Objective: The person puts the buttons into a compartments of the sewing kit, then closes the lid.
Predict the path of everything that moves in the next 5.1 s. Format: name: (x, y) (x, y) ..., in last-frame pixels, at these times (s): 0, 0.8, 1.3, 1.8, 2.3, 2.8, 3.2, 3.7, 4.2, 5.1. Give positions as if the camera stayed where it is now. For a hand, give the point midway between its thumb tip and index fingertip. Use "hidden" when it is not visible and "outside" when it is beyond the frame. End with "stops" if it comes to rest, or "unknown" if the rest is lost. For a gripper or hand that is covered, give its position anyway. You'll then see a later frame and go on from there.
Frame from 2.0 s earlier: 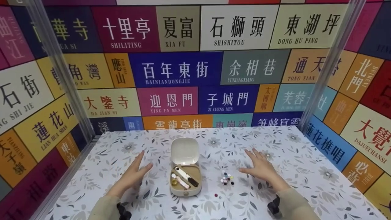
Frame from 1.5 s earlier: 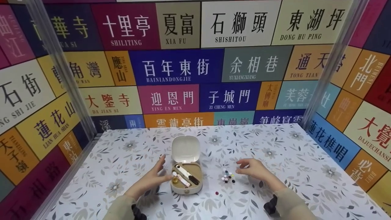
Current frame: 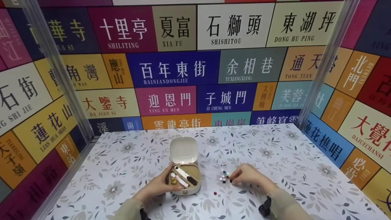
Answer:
black button: (231, 182) (231, 181) (231, 182) (231, 181) (231, 182) (230, 181) (230, 180) (230, 178) (228, 176) (227, 174)
right hand: (235, 177) (234, 178) (235, 178) (236, 179) (236, 179) (238, 179) (237, 178) (235, 174) (233, 170) (231, 168)

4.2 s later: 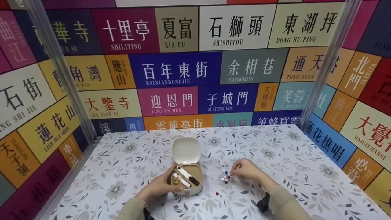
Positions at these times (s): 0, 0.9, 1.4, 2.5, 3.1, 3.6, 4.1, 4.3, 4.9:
black button: (230, 176) (229, 174) (226, 174) (222, 172) (220, 171) (216, 171) (212, 172) (210, 172) (203, 174)
right hand: (235, 170) (233, 169) (230, 168) (225, 166) (223, 166) (219, 166) (216, 166) (213, 167) (207, 168)

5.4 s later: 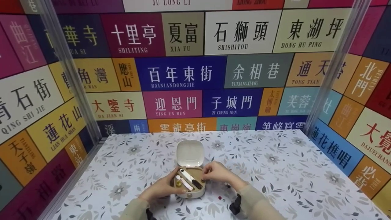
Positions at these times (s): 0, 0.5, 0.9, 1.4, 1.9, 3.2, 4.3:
right hand: (207, 174) (205, 175) (207, 175) (222, 182) (223, 193) stops

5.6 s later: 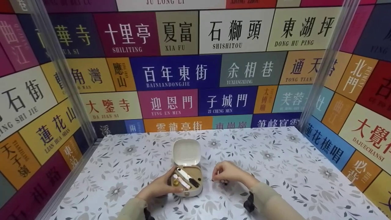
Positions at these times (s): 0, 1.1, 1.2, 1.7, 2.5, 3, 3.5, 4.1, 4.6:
red button: (213, 181) (206, 177) (205, 176) (201, 175) (198, 176) stops
right hand: (217, 176) (210, 171) (209, 171) (206, 169) (202, 169) (201, 170) (200, 171) (200, 172) (205, 169)

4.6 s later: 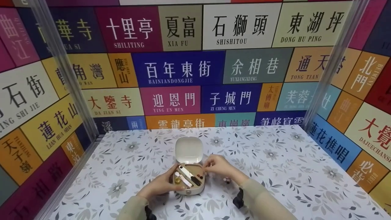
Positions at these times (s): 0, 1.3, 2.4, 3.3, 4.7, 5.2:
yellow button: hidden (234, 177) (234, 177) (234, 176) (231, 170) (227, 169)
right hand: (207, 167) (239, 170) (239, 173) (240, 173) (235, 165) (231, 164)

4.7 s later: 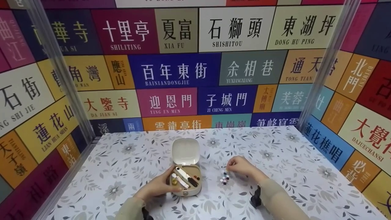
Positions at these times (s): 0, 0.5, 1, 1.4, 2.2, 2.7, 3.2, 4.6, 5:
yellow button: (227, 170) (223, 169) (220, 170) (218, 170) (213, 169) (209, 169) (204, 170) (198, 174) (198, 175)
right hand: (231, 166) (227, 165) (224, 165) (222, 164) (217, 164) (213, 164) (209, 164) (202, 168) (202, 169)

